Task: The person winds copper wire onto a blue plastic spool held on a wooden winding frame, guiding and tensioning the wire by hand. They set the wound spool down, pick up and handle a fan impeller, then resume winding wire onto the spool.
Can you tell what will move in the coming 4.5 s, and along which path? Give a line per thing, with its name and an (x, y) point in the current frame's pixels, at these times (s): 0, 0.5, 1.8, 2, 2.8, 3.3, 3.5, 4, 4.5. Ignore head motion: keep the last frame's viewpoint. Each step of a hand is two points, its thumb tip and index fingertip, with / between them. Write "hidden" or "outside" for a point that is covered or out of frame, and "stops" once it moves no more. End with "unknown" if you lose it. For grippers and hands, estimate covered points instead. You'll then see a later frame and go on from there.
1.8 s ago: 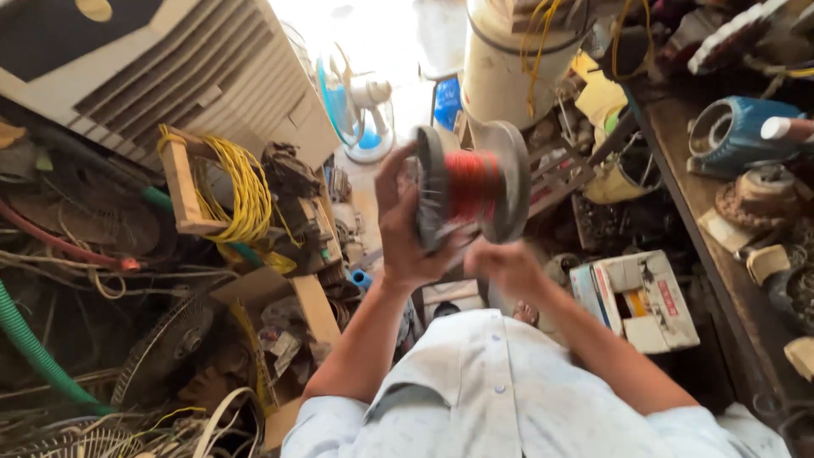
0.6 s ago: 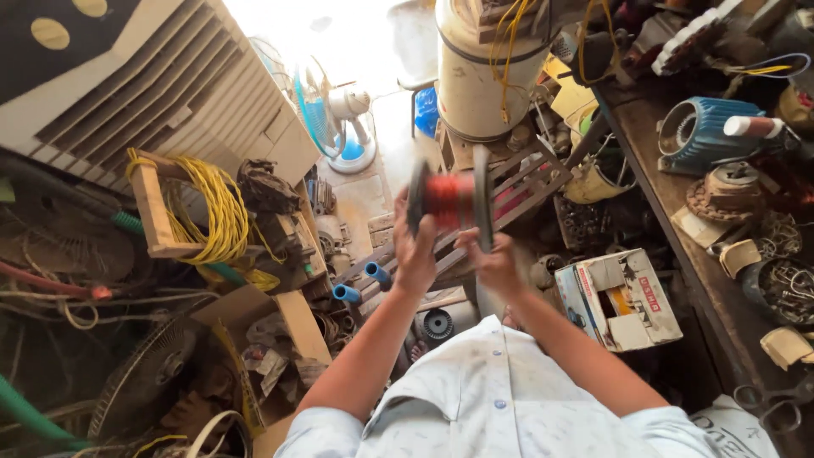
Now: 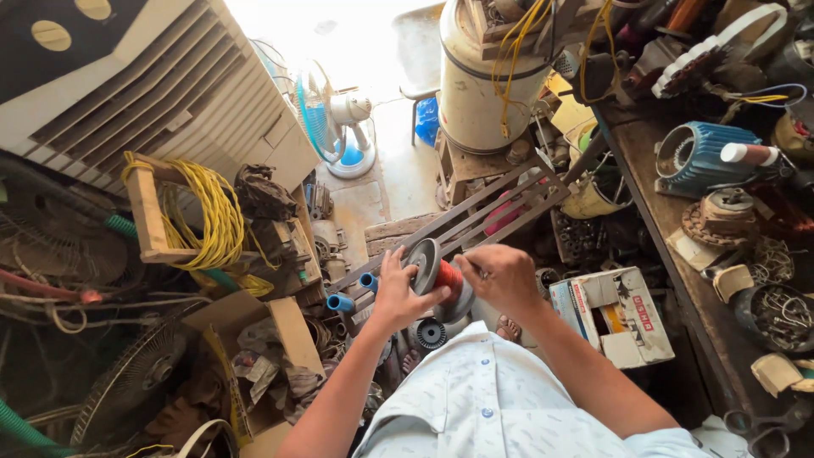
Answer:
grey spool of bright copper wire: (443, 277) (451, 276) (442, 273) (424, 264) (423, 272) (420, 274) (427, 276) (431, 272) (486, 255)
left hand: (446, 296)/(426, 273) (447, 301)/(427, 271) (442, 291)/(425, 272) (435, 286)/(411, 273) (434, 292)/(420, 279) (427, 299)/(413, 283) (428, 306)/(413, 285) (433, 299)/(416, 286) (482, 282)/(461, 267)
right hand: (458, 260)/(466, 263) (493, 238)/(499, 244) (473, 226)/(480, 224) (445, 272)/(453, 269) (436, 285)/(444, 281) (433, 301)/(433, 288) (435, 300)/(437, 291) (440, 296)/(440, 290) (494, 277)/(494, 277)

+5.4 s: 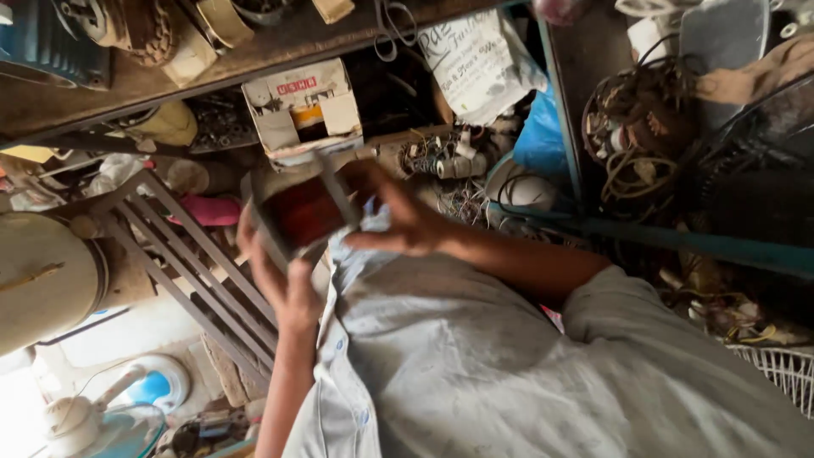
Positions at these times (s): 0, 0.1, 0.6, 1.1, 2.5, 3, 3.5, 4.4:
grey spool of bright copper wire: (303, 211) (356, 174) (565, 59) (606, 44) (579, 46) stops
rusty round fan stator: (127, 25) (127, 25) (127, 25) (127, 25) (127, 25) (240, 13) (581, 57) (641, 25)
left hand: (303, 261)/(264, 217) (352, 239)/(315, 182) (313, 228)/(313, 208) (295, 249)/(291, 235) (291, 298)/(290, 290) (251, 319)/(250, 308) (277, 287)/(279, 277) (258, 295)/(259, 285)
right hand: (350, 245)/(342, 173) (397, 214)/(394, 147) (548, 82)/(579, 36) (612, 78)/(629, 22) unknown

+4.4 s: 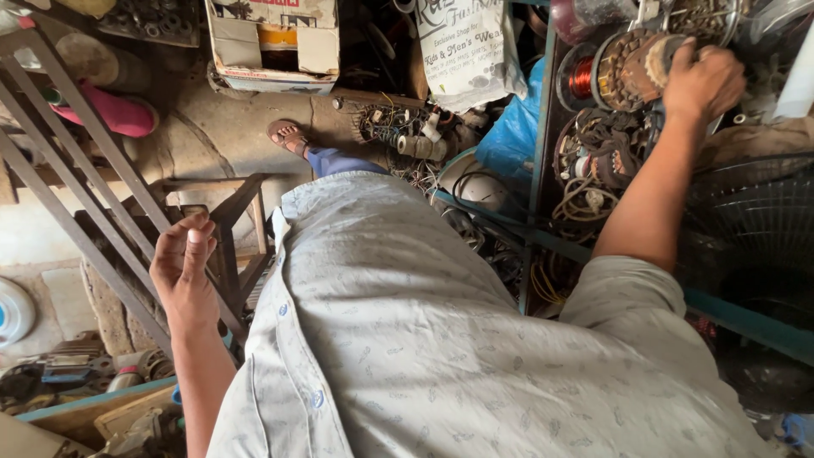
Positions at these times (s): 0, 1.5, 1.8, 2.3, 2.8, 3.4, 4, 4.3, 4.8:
black spool of dark copper wire: (272, 222) (272, 222) (272, 222) hidden hidden (257, 177) (232, 283) (231, 276) (216, 290)
rusty round fan stator: (640, 69) hidden (590, 78) (590, 78) (590, 78) (590, 78) (590, 78) (590, 78) hidden
left hand: (197, 233)/(198, 222) (163, 246)/(151, 243) (167, 266)/(109, 261) (214, 263)/(159, 270) (230, 290)/(176, 300) (189, 251)/(130, 255) (229, 322)/(208, 249) (229, 295)/(218, 255) (247, 281)/(201, 273)
right hand: (691, 37)/(691, 70) (576, 12)/(590, 6) (362, 140)/(362, 119) (298, 231)/(305, 222) (253, 221)/(255, 216) (282, 181)/(279, 184) (263, 224)/(261, 213) (243, 245)/(227, 248) (240, 272)/(225, 257)

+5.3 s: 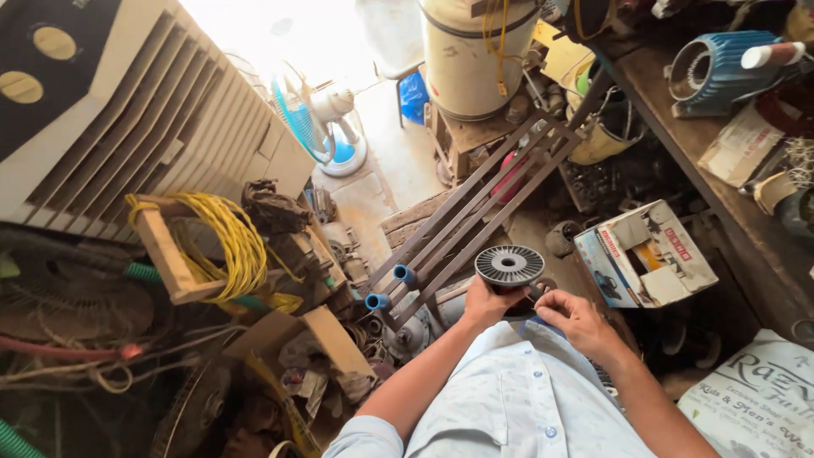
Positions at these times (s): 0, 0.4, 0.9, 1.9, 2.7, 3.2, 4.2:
black spool of dark copper wire: (510, 276) (549, 281) hidden hidden (479, 306) stops
slatted winding frame with two blue pegs: (471, 214) (471, 214) (471, 214) (471, 214) (470, 222) (463, 230) (397, 151)
left hand: (530, 291)/(509, 268) (559, 286)/(530, 265) (553, 289)/(562, 287) (534, 268)/(540, 272) (394, 295)/(358, 297) (364, 278)/(358, 278) (449, 46)/(446, 33)
right hand: (538, 310)/(536, 312) (550, 292)/(548, 297) (558, 294)/(560, 293) (561, 248)/(551, 232) (495, 183)/(495, 186) (500, 181)/(503, 186) (702, 118)/(696, 113)

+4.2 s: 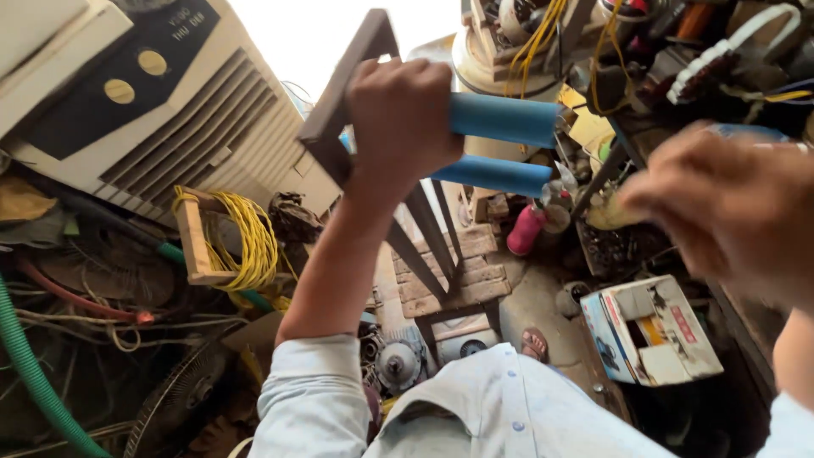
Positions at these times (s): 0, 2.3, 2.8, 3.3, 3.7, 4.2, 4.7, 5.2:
slatted winding frame with two blue pegs: (401, 191) hidden hidden hidden (458, 134) (461, 127) (463, 140) (474, 138)
coil of thin copper wire: hidden hidden hidden hidden (646, 118) (646, 125) (663, 150) (679, 169)
right hand: (628, 202)/(628, 198) (590, 330)/(565, 317) (614, 295)/(579, 279) (693, 285)/(634, 257) (609, 287)/(569, 256) (609, 319)/(600, 331) (625, 302)/(626, 315) (669, 267)/(681, 269)

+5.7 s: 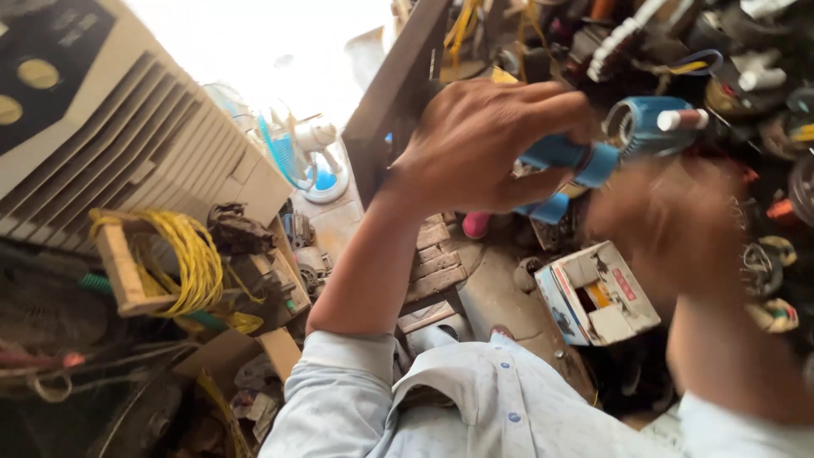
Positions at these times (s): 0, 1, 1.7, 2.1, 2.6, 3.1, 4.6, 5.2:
slatted winding frame with two blue pegs: (401, 127) (381, 154) (374, 159) (379, 150) (380, 139) (382, 134) (396, 120) (429, 109)
coil of thin copper wire: (581, 163) (572, 167) (577, 168) (574, 184) (581, 160) (581, 165) (555, 157) (577, 162)
left hand: (558, 173)/(571, 138) (541, 173)/(552, 144) (543, 178)/(562, 143) (542, 192)/(562, 158) (546, 170)/(562, 137) (555, 175)/(573, 137) (550, 152)/(558, 126) (579, 155)/(577, 136)
right hand: (598, 220)/(608, 195) (637, 176)/(636, 168) (511, 242)/(511, 234) (512, 219)/(520, 193) (510, 201)/(515, 202) (512, 226)/(518, 213) (481, 272)/(482, 275) (561, 253)/(565, 258)

